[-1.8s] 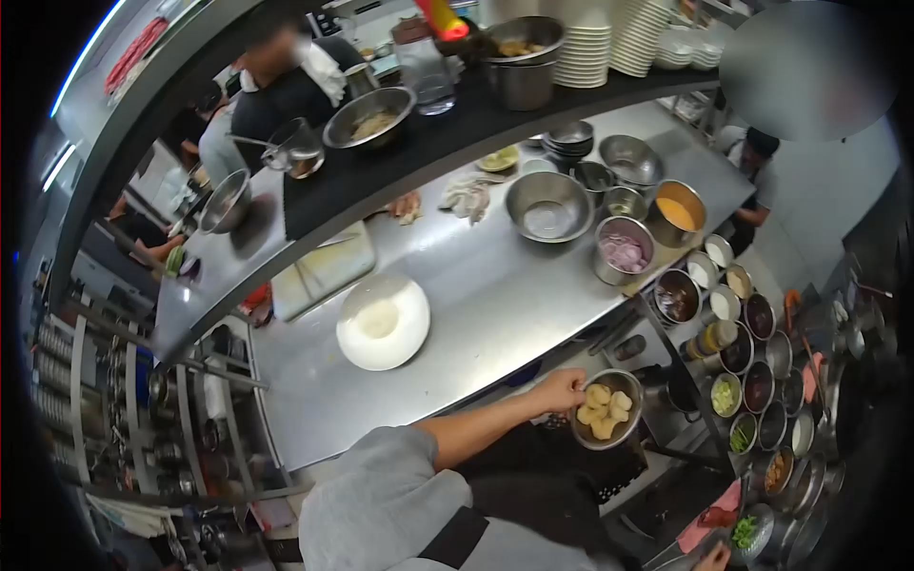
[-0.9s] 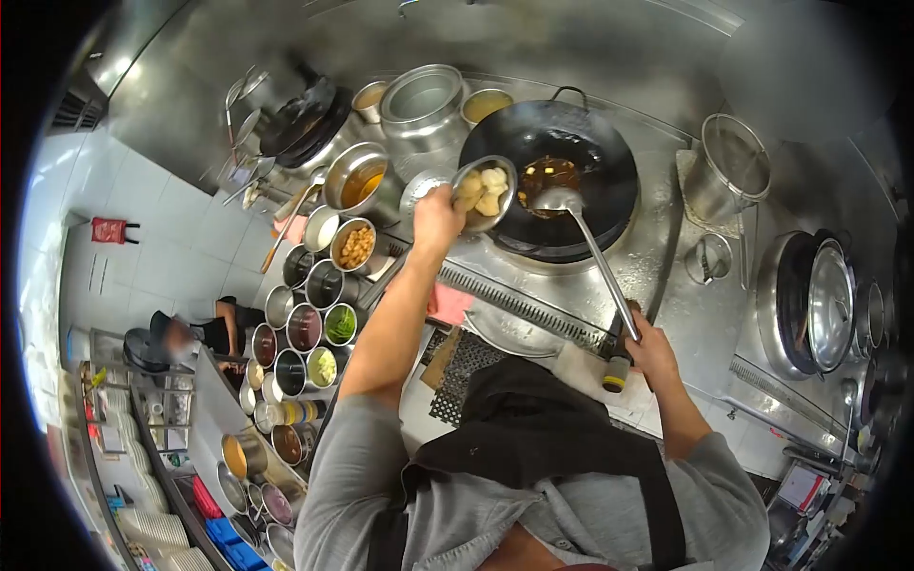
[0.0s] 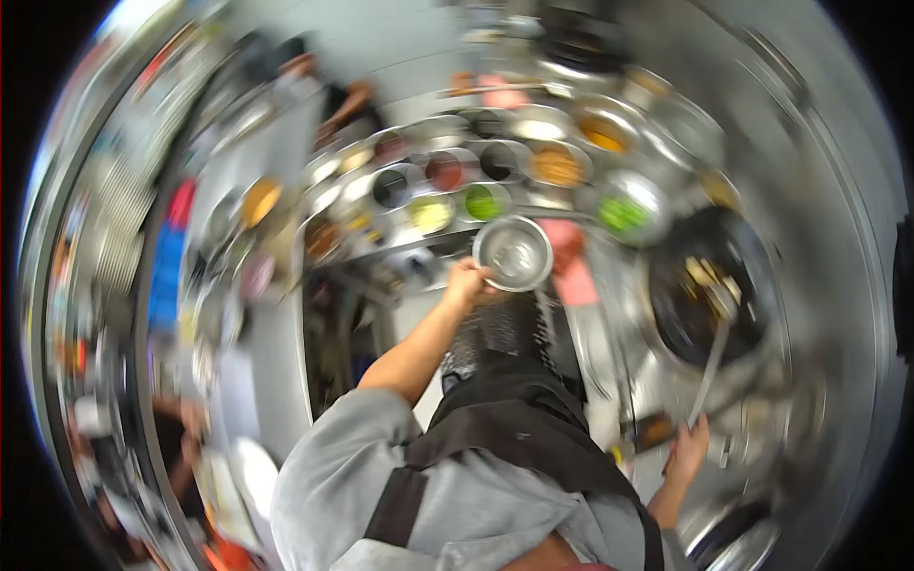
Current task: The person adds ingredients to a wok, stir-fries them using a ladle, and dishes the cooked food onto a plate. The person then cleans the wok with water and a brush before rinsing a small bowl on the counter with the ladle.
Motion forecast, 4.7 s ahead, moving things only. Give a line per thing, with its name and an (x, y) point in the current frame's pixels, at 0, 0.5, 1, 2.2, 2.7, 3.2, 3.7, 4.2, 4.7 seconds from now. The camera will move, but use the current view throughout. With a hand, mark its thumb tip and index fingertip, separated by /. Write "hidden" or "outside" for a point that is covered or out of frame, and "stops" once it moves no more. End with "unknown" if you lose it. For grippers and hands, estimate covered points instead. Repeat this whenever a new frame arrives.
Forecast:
small steel bowl: (513, 254) (268, 363) (221, 386) hidden hidden hidden hidden hidden hidden
long steel ladle with wooden handle: (715, 350) (706, 315) hidden (731, 332) (717, 309) (723, 360) (711, 371) (735, 349) (718, 302)
perforated steel skimmer: (626, 211) (626, 211) (626, 211) (628, 206) (644, 201) (663, 187) (720, 217) (646, 200) (630, 209)
left hand: (492, 271)/(493, 267) (284, 377)/(285, 383) unknown
right hand: (686, 425)/(701, 410) (675, 349)/(668, 364) unknown

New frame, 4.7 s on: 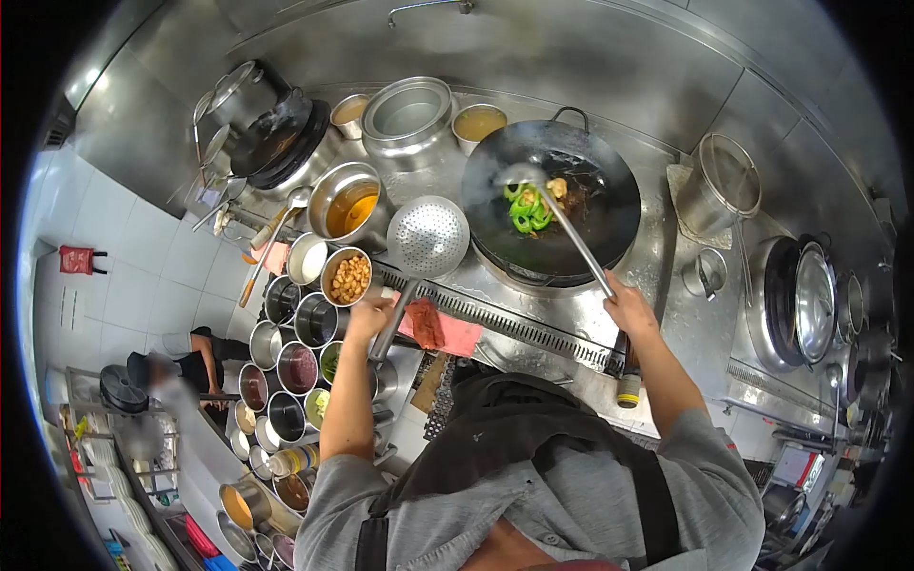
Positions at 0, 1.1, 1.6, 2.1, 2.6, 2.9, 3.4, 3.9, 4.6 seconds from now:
long steel ladle with wooden handle: (563, 224) (608, 276) (604, 282) (605, 320) (587, 276) (585, 289) (581, 295) (576, 294) (575, 228)
black two-handled wok: (551, 198) (551, 198) (549, 198) (539, 223) (526, 250) (553, 210) (550, 210) (552, 209) (554, 200)
reddish-orange rag: (426, 324) (484, 296) (518, 276) (493, 314) (462, 357) (496, 287) (493, 286) (499, 284) (504, 268)
left hand: (389, 314)/(387, 307) (485, 284)/(488, 282) (525, 266)/(523, 251) (498, 300)/(500, 279) (471, 348)/(475, 325) (498, 283)/(507, 280) (498, 280)/(503, 283) (502, 280)/(510, 281) (508, 266)/(515, 254)
right hand: (615, 302)/(613, 272) (630, 384)/(640, 358) (621, 389)/(633, 366) (635, 443)/(649, 411) (602, 390)/(616, 362) (609, 401)/(622, 371) (609, 412)/(619, 380) (600, 411)/(614, 381) (580, 315)/(591, 286)

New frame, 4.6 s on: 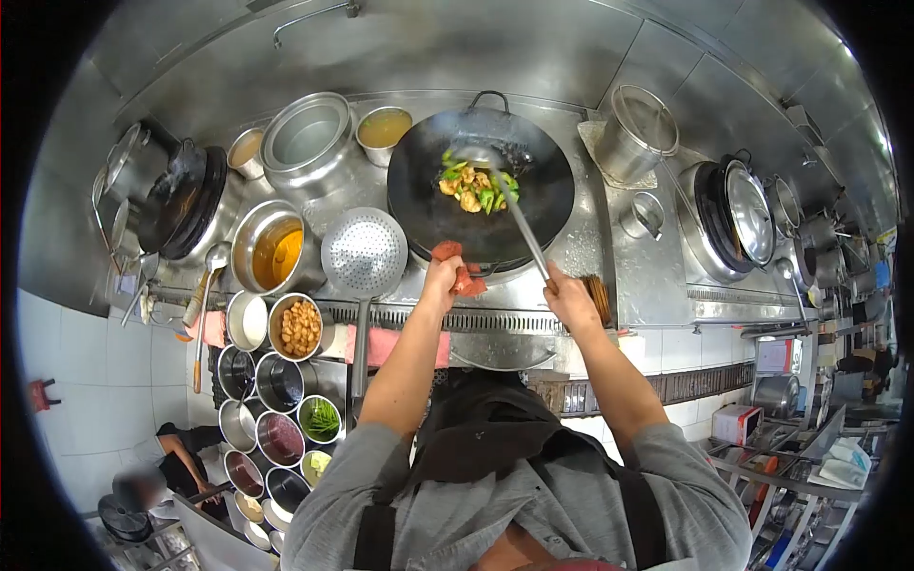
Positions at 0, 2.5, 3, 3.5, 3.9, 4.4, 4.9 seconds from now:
long steel ladle with wooden handle: (514, 208) (528, 249) (528, 249) (528, 249) (528, 242) (507, 209) (506, 223)
black two-handled wok: (480, 186) (537, 184) (525, 183) (514, 182) (495, 178) (474, 175) (477, 177)
reddish-orange rag: (458, 268) (482, 269) (469, 270) (460, 270) stops
left hand: (462, 265)/(464, 251) (479, 258)/(484, 260) (472, 266)/(470, 249) (463, 264)/(459, 247) stops

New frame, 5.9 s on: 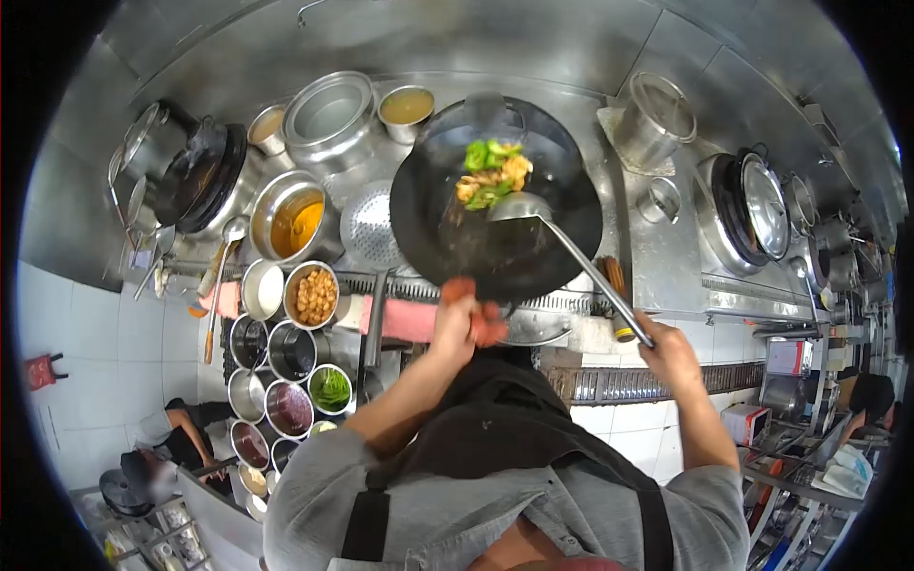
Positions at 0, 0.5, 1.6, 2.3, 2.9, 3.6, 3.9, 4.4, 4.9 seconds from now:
long steel ladle with wooden handle: (568, 246) (563, 232) (555, 268) (549, 272) (548, 274) (542, 269) stops
black two-handled wok: (494, 198) (497, 214) (506, 162) (506, 164) (508, 164) (516, 167) (522, 170) (517, 167) (511, 167)
reddish-orange rag: (476, 313) (481, 334) (487, 242) stops
left hand: (475, 302)/(475, 284) (484, 317)/(478, 294) (492, 237)/(490, 227) (483, 233)/(485, 236) (481, 231)/(481, 238) (483, 235)/(478, 240) (486, 235)/(482, 240) (483, 233)/(475, 243) (483, 235)/(477, 223)
right hand: (645, 345)/(636, 308) (631, 327)/(624, 291) (590, 371)/(597, 352) (579, 378)/(587, 370) stops

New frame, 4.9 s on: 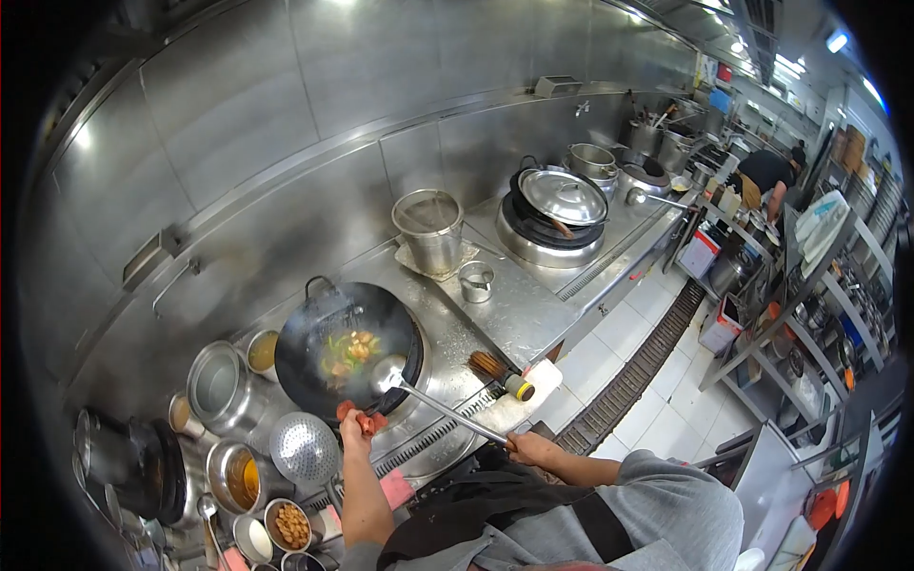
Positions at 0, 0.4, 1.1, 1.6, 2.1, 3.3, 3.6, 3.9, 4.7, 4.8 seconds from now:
long steel ladle with wooden handle: (433, 404) (432, 402) (422, 390) (405, 379) (407, 382) (424, 369) (426, 369) (426, 363) (413, 334) (415, 345)
black two-handled wok: (348, 353) (347, 351) (350, 366) (355, 385) (357, 383) (346, 353) stops
reddish-orange rag: (364, 418) (360, 418) (368, 432) (374, 452) (383, 459) (409, 496) (493, 465) (511, 448) (501, 456) (492, 471)
left hand: (360, 412)/(352, 407) (358, 409)/(358, 411) (362, 427)/(359, 418) (372, 447)/(366, 439) (375, 450)/(364, 440) (410, 488)/(408, 477) (491, 476)/(486, 461) (511, 446)/(506, 444) (504, 463)/(497, 456) (495, 482)/(486, 473)
right hand: (510, 454)/(511, 443) (511, 453)/(515, 444) (537, 405)/(516, 386) (509, 405)/(490, 383) (511, 409)/(494, 390) (506, 413)/(495, 392) (514, 413)/(497, 388) (517, 391)/(498, 371) (509, 355)/(495, 340) (504, 354)/(491, 340)

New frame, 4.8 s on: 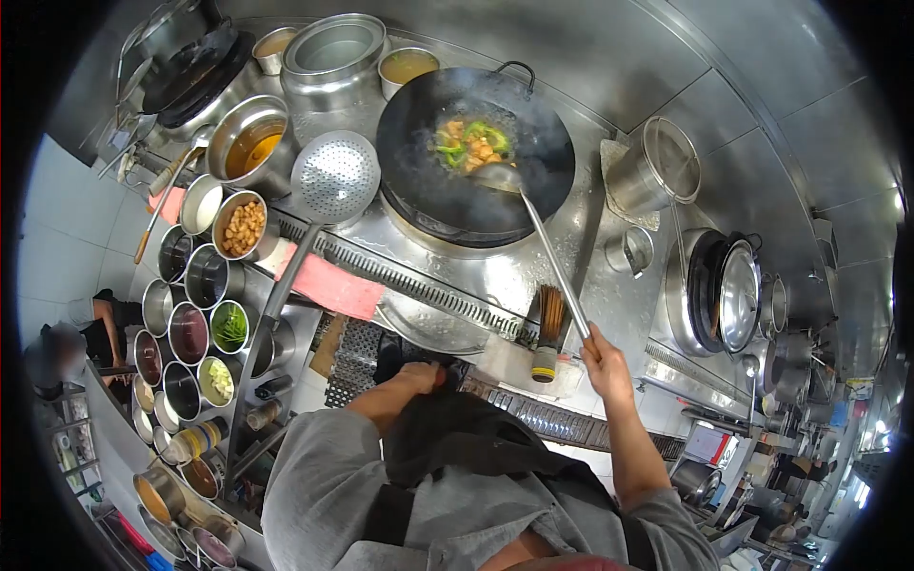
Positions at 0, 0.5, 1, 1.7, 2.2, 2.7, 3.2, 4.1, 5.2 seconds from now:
long steel ladle with wooden handle: (543, 236) (409, 119) (259, 152) (537, 170) (487, 210) (511, 256) (505, 263) (555, 219) (541, 416)
black two-handled wok: (476, 151) (476, 151) (476, 151) (476, 151) (478, 151) (473, 164) (469, 164) (473, 168) (492, 276)
reddish-orange rag: (438, 375) (333, 378) (315, 385) (370, 262) (425, 228) (422, 240) (408, 238) (414, 298) (367, 381)
left hand: (429, 386)/(433, 370) (333, 386)/(325, 374) (316, 392)/(315, 387) (370, 237)/(376, 239) (430, 217)/(434, 211) (420, 233)/(423, 229) (410, 229)/(414, 217) (418, 292)/(419, 255) (368, 385)/(384, 357)
right hand: (586, 351)/(594, 326) (474, 276)/(484, 234) (337, 182)/(326, 151) (550, 290)/(565, 255) (536, 319)/(539, 282) (565, 391)/(571, 352) (563, 399)/(565, 356) (520, 351)/(537, 320) (498, 541)/(513, 498)

